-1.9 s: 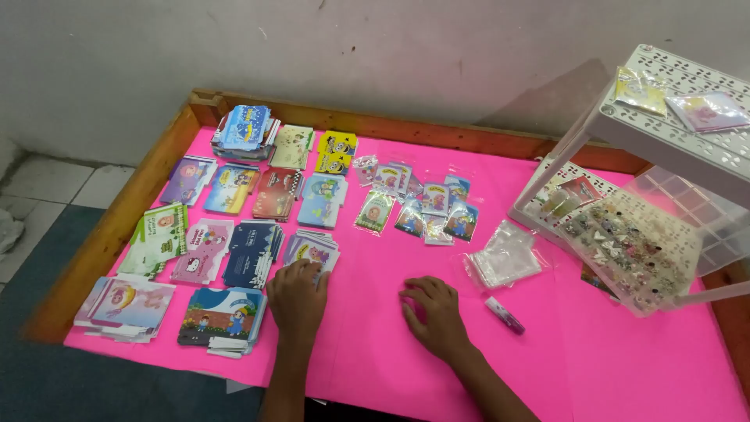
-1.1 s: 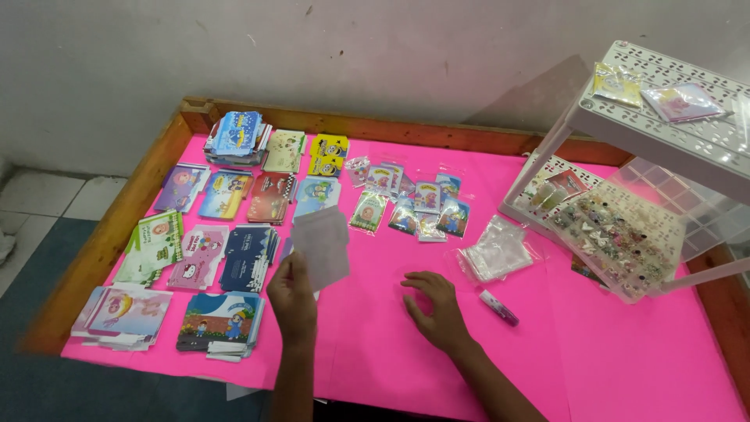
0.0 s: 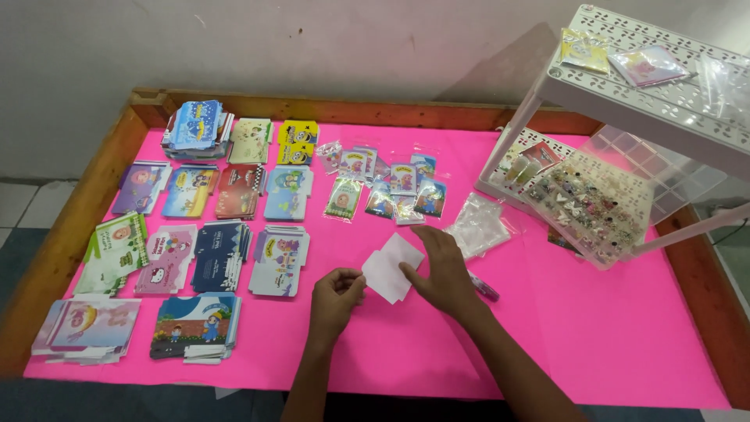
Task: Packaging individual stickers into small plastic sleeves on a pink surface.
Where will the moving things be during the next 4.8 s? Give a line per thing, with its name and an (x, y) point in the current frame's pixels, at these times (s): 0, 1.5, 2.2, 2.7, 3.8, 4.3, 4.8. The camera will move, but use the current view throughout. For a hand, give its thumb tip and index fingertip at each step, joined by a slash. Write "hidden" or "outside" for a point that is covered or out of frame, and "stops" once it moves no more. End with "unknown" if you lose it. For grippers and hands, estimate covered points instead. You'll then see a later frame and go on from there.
left hand: (366, 281)/(362, 275) (376, 291)/(377, 287) (366, 291)/(375, 285) (392, 309)/(390, 300) (392, 310)/(387, 305) (392, 309)/(386, 308) (388, 306)/(384, 305)
right hand: (402, 265)/(409, 230) (396, 296)/(397, 292) (400, 298)/(400, 292) (398, 297)/(400, 292) (404, 298)/(401, 291) (396, 306)/(399, 299) (394, 304)/(400, 301)

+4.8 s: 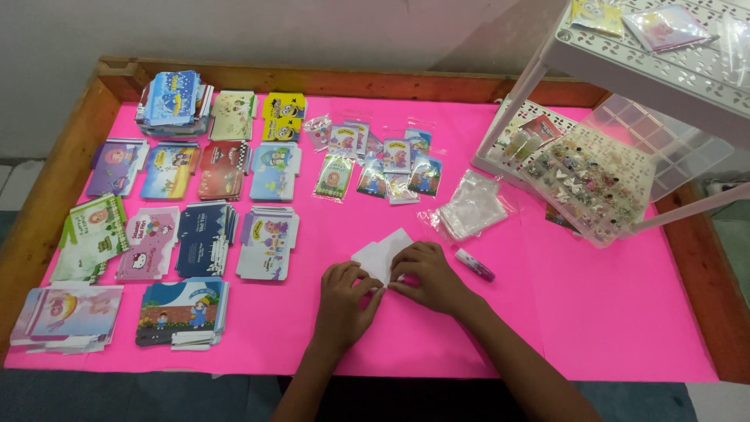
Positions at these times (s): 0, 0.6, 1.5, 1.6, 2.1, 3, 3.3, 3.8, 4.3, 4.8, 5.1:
left hand: (382, 289)/(378, 289) (376, 286)/(371, 289) (380, 287)/(379, 282) (396, 298)/(392, 281) (388, 283)/(383, 285) (385, 282)/(383, 276) (397, 295)/(391, 282) (392, 296)/(390, 280) (390, 304)/(382, 286) (381, 311)/(374, 288) (369, 299)/(366, 285)
right hand: (389, 286)/(394, 283) (391, 282)/(392, 279) (389, 279)/(394, 274) (391, 276)/(395, 274) (393, 280)/(393, 277) (395, 279)/(396, 270) (396, 270)/(396, 269) (396, 274)/(395, 268) (394, 276)/(394, 269) (387, 281)/(395, 268) (380, 286)/(393, 266)

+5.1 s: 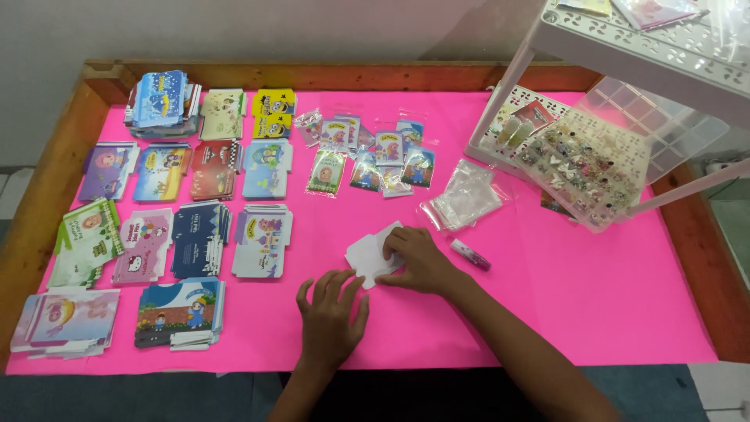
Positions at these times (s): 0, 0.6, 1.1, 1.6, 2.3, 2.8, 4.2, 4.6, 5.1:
left hand: (365, 295)/(361, 281) (366, 286)/(361, 277) (367, 284)/(360, 262) (368, 281)/(349, 237) (361, 266)/(349, 238) (360, 262)/(345, 233) (353, 243)/(351, 233) (369, 284)/(365, 273) (377, 290)/(371, 273)
right hand: (377, 281)/(389, 261) (377, 282)/(387, 260) (377, 280)/(388, 259) (370, 291)/(385, 260) (363, 276)/(384, 260) (363, 277)/(383, 261) (365, 280)/(384, 265) (396, 239)/(407, 220) (384, 237)/(391, 222)

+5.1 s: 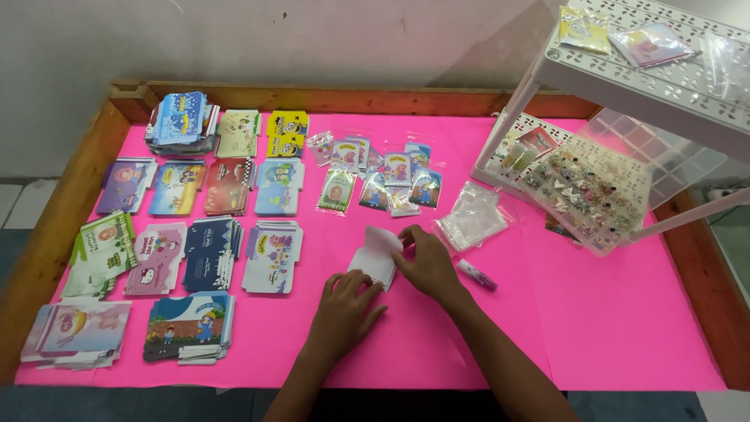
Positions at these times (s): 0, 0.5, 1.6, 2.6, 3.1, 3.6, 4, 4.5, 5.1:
left hand: (384, 306)/(379, 289) (391, 304)/(388, 277) (368, 281)/(367, 279) (357, 279)/(359, 277) (384, 288)/(385, 265) (380, 274)/(381, 259) stops
right hand: (392, 254)/(399, 240) (392, 266)/(390, 257) (385, 291)/(382, 277) (383, 292)/(382, 285) (387, 295)/(385, 289) (394, 293)/(385, 287) (390, 279)/(381, 261) (388, 283)/(386, 261) (407, 287)/(402, 269)

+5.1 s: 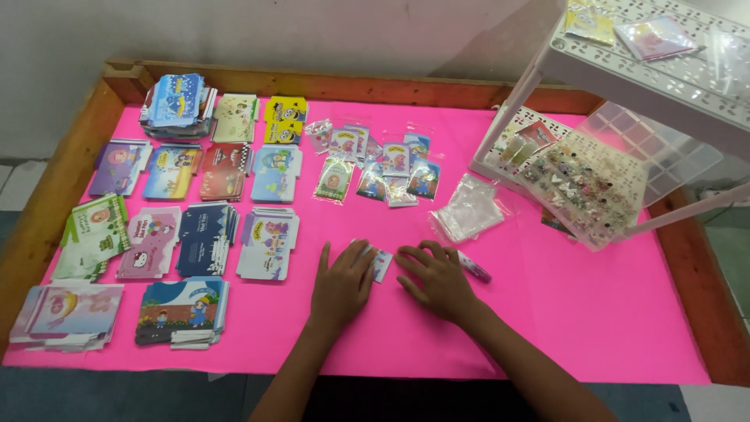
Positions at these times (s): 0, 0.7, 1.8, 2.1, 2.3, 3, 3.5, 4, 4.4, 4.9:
purple and white cartoon paper card: (375, 261) (366, 259) (387, 247) (386, 241) (392, 250) (376, 261) (377, 268) (397, 275) (400, 261) (397, 263)
small clear plastic sleeve: (434, 226) (434, 226) (434, 226) (434, 226) (434, 226) hidden hidden (443, 220) (397, 196) (391, 230)
left hand: (373, 267)/(375, 250) (348, 261)/(357, 239) (365, 247)/(352, 241) (393, 249)/(393, 247) (377, 249)/(385, 252) (445, 235)/(447, 223) (438, 230)/(439, 227) (438, 228)/(442, 221) (399, 206)/(399, 198) (390, 236)/(391, 237)
right hand: (400, 278)/(396, 260) (381, 268)/(382, 250) (398, 239)/(398, 245) (387, 252)/(387, 251) (400, 245)/(404, 229) (395, 270)/(396, 262) (401, 274)/(401, 268) (403, 258)/(400, 236) (411, 257)/(411, 257) (407, 259)/(406, 257)

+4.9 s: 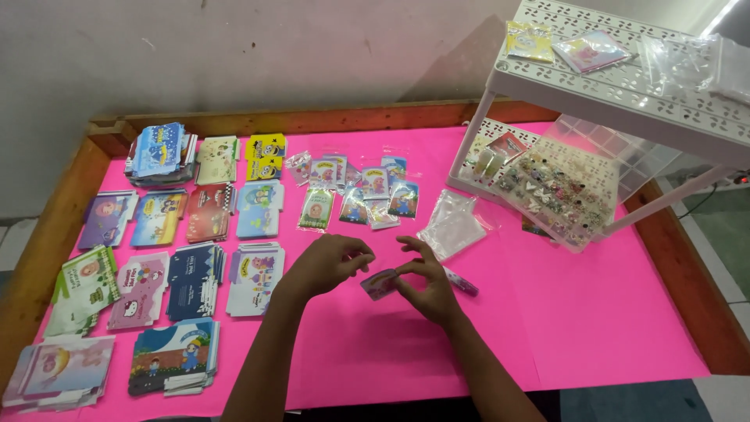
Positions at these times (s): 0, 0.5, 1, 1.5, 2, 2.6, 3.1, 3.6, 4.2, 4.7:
purple and white cartoon paper card: (382, 284) (398, 269) (399, 260) (372, 244) (369, 250) (376, 251) (379, 254) (385, 245) (378, 253) (379, 255)
small clear plastic sleeve: (371, 252) (378, 259) (363, 271) (366, 284) (368, 286) (373, 288) stops
left hand: (371, 259)/(373, 259) (358, 253)/(371, 246) (361, 268)/(358, 253) (367, 277)/(365, 268) (372, 281)/(366, 275) (372, 281)/(370, 271) stops
right hand: (392, 279)/(391, 277) (406, 268)/(404, 268) (409, 262)/(404, 263) (380, 245)/(379, 244) (375, 253)/(378, 252) (382, 256)/(386, 255) (384, 259)/(392, 260) (390, 249)/(390, 248) (386, 258)/(388, 256) (384, 261)/(387, 259)

